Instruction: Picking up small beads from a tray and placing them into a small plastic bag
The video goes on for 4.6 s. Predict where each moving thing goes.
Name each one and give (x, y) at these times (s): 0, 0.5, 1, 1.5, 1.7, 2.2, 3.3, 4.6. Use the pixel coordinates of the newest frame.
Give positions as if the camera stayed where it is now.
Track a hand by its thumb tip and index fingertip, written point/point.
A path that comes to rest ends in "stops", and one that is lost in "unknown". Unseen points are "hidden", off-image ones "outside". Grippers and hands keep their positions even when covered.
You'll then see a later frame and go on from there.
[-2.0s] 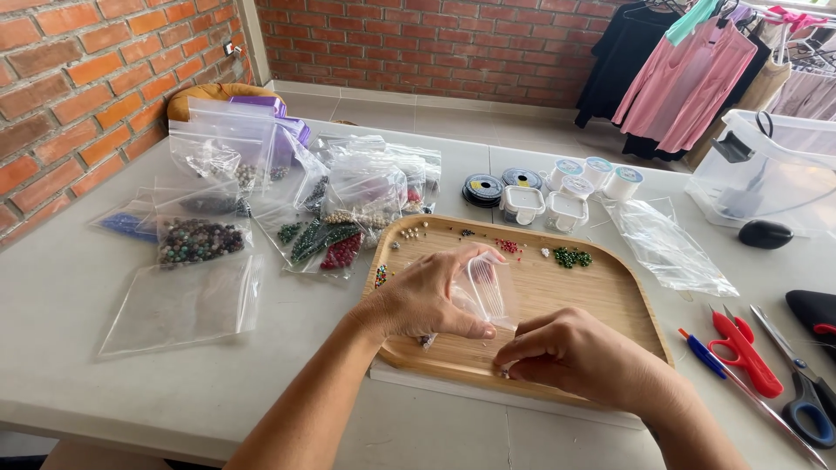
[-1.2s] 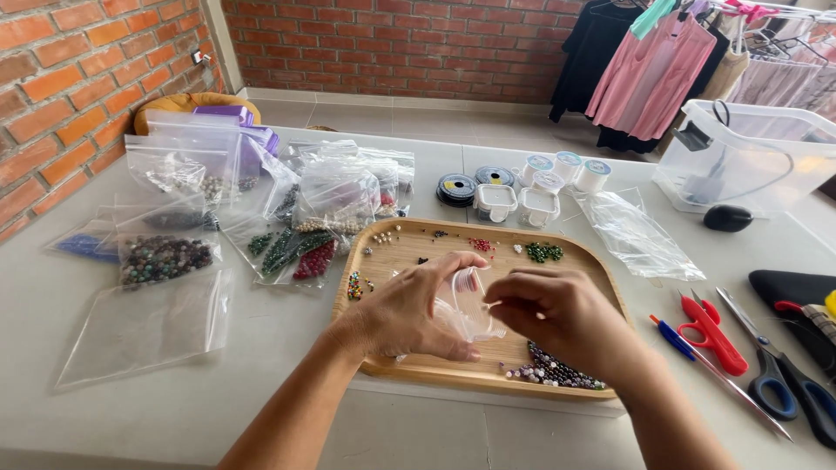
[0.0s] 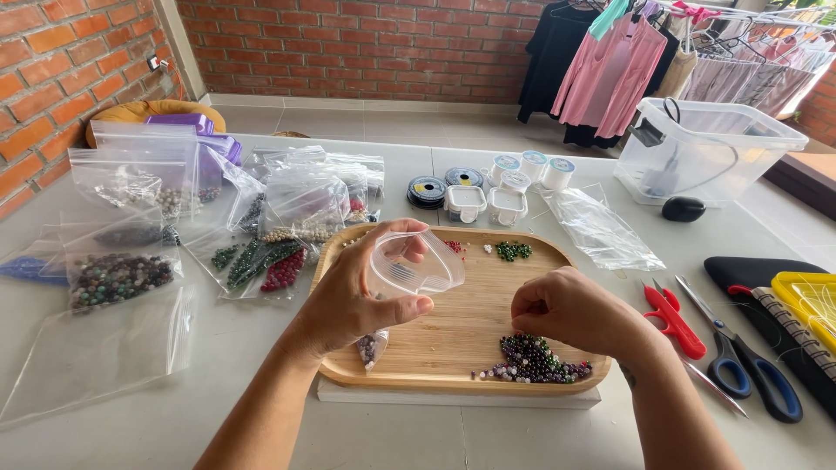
small clear zip bag: (408, 269) (407, 270) (408, 268) (431, 286) (434, 292) (433, 289) (441, 302) (437, 301)
left hand: (428, 311)/(423, 238) (427, 311)/(422, 236) (427, 309)/(423, 236) (446, 340)/(446, 253) (448, 345)/(448, 260) (444, 339)/(444, 259) (450, 347)/(456, 266) (448, 348)/(455, 264)
right hand: (513, 325)/(522, 333) (517, 331)/(519, 333) (537, 257)/(531, 257) (545, 325)/(544, 332) (535, 331)/(540, 336) (537, 324)/(530, 323) (489, 376)/(497, 373) (490, 370)/(485, 376)

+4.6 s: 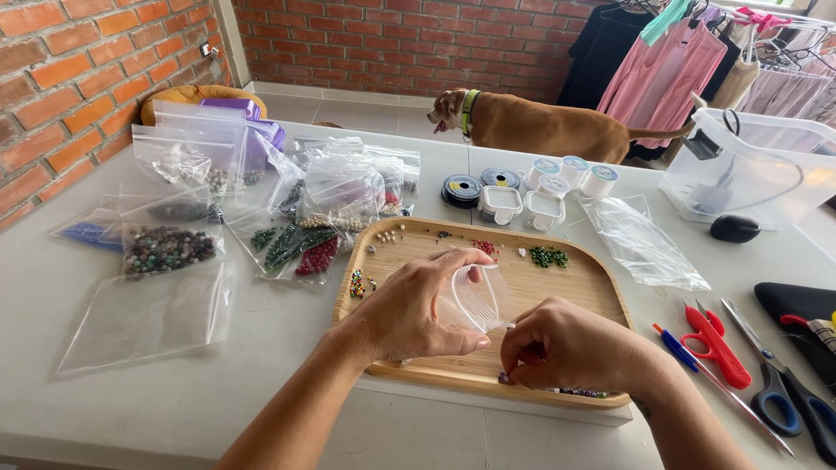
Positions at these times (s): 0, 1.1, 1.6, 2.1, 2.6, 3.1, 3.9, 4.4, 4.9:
left hand: (479, 348)/(492, 265) (478, 341)/(489, 253) (476, 342)/(487, 255) stops
right hand: (517, 375)/(512, 380) (529, 366)/(535, 367) (509, 376)/(514, 381) (529, 312)/(529, 312) (493, 378)/(497, 379) (543, 326)/(545, 334) (490, 374)/(488, 383) (492, 372)/(487, 383) (499, 360)/(496, 361)

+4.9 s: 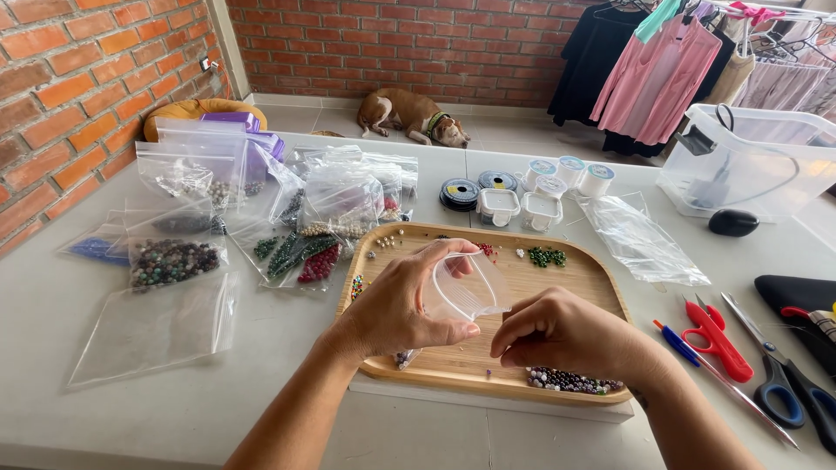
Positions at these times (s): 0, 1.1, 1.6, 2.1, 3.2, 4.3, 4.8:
small clear zip bag: (460, 290) (483, 303) (480, 301) stops
left hand: (474, 334)/(478, 256) (503, 359)/(498, 263) (492, 352)/(495, 260) stops
right hand: (499, 359)/(496, 361) (564, 304)/(565, 308) (566, 340)/(572, 346) (575, 336)/(582, 346) (571, 338)/(575, 344) (578, 262)/(579, 269) (586, 330)/(587, 332)

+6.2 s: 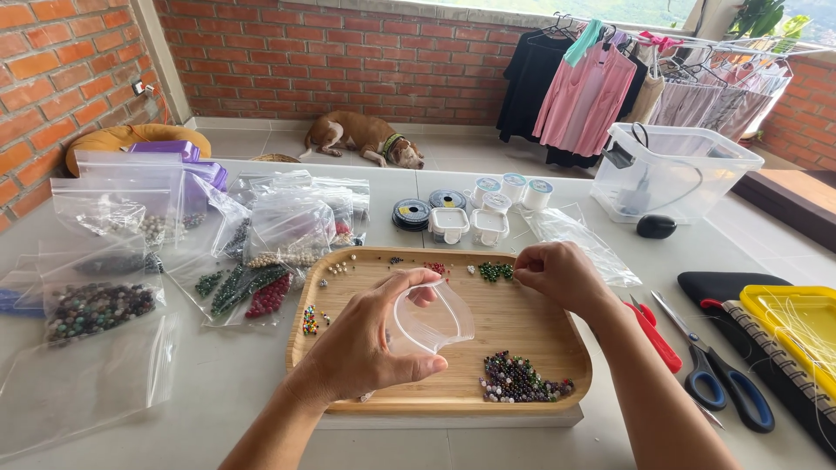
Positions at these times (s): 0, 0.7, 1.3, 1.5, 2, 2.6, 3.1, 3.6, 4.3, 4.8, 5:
right hand: (520, 276)/(521, 279) (525, 348)/(528, 352) (528, 360)/(521, 361) (526, 355)/(523, 361) (531, 283)/(527, 288) (517, 336)/(523, 332) (516, 340)/(522, 341) (515, 349)/(509, 343) (528, 323)/(532, 331) (522, 268)/(523, 268) (527, 352)/(536, 350)

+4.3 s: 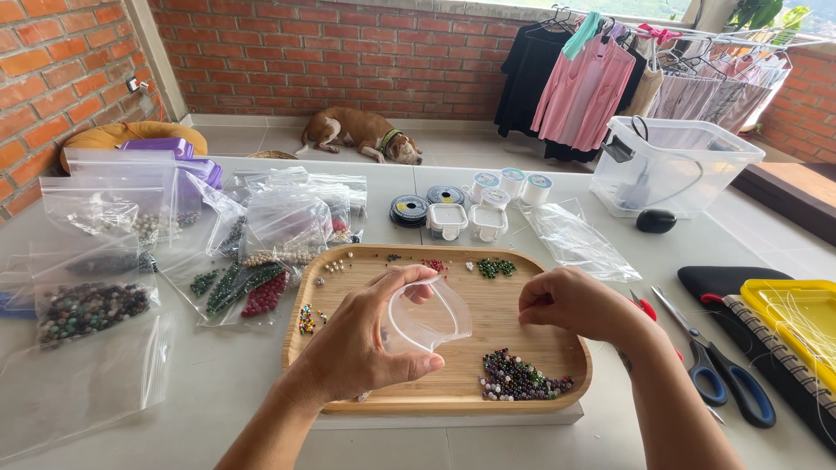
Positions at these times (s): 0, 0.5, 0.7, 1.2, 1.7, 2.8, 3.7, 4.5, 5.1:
small clear zip bag: (425, 316) (424, 315) (425, 316) (432, 323) (437, 338) (439, 344) stops
left hand: (438, 368)/(436, 275) (439, 365)/(437, 274) (440, 366)/(437, 274) (445, 375)/(443, 281) (456, 382)/(454, 298) (455, 388)/(459, 301) stops
right hand: (528, 319)/(531, 327) (521, 264)/(522, 264) (526, 349)/(535, 347) (518, 356)/(528, 358) (525, 354)/(527, 360) (509, 338)/(510, 342) (473, 344)/(486, 347) (510, 350)/(508, 357) (510, 349)/(512, 355)

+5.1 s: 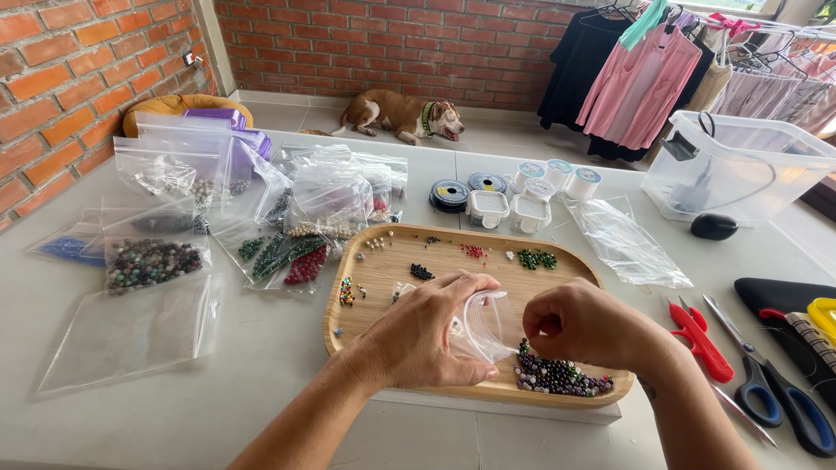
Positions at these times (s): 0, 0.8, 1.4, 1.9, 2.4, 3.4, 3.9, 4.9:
small clear zip bag: (479, 328) (480, 328) (475, 324) (476, 320) (476, 321) (477, 317) (476, 317) (464, 295)
left hand: (490, 376)/(497, 286) (489, 375)/(498, 287) (487, 374)/(495, 283) (486, 377)/(493, 282) (486, 375)/(492, 282) (484, 367)/(489, 277) (485, 365)/(492, 278) (470, 351)/(476, 256)
right hand: (546, 342)/(548, 348) (526, 344)/(522, 349) (526, 319)/(525, 321) (532, 351)/(525, 351) (532, 352)/(530, 354) (559, 289)/(557, 291) (541, 308)/(542, 308) (530, 311)/(526, 312)

